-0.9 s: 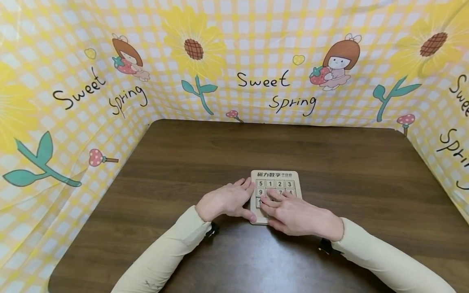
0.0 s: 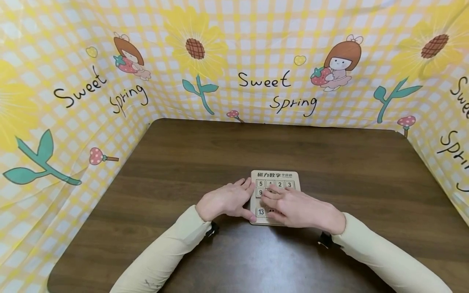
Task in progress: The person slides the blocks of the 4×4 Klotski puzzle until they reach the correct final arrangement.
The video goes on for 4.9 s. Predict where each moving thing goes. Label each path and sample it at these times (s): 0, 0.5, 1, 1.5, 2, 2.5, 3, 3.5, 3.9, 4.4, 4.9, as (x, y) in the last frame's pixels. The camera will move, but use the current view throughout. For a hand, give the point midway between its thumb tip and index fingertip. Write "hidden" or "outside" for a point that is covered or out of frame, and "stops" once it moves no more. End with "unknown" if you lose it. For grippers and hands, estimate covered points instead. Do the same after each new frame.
right hand: (256, 207) (256, 204) (257, 213) (256, 197) (256, 197) (256, 194) (258, 200) (259, 194) (253, 194) (264, 193) (272, 196)

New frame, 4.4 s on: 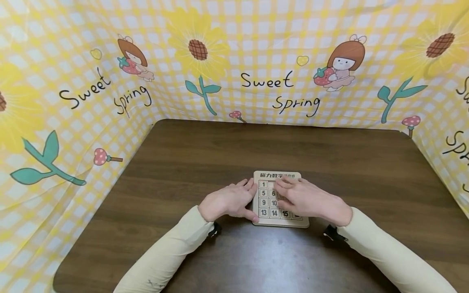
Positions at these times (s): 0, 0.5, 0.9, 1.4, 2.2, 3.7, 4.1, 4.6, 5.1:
wooden number 2 tile: hidden (283, 185) (277, 186) stops
right hand: (267, 194) (275, 196) (269, 196) (270, 196) (282, 195) (286, 194) (288, 205) (286, 209) (286, 205)

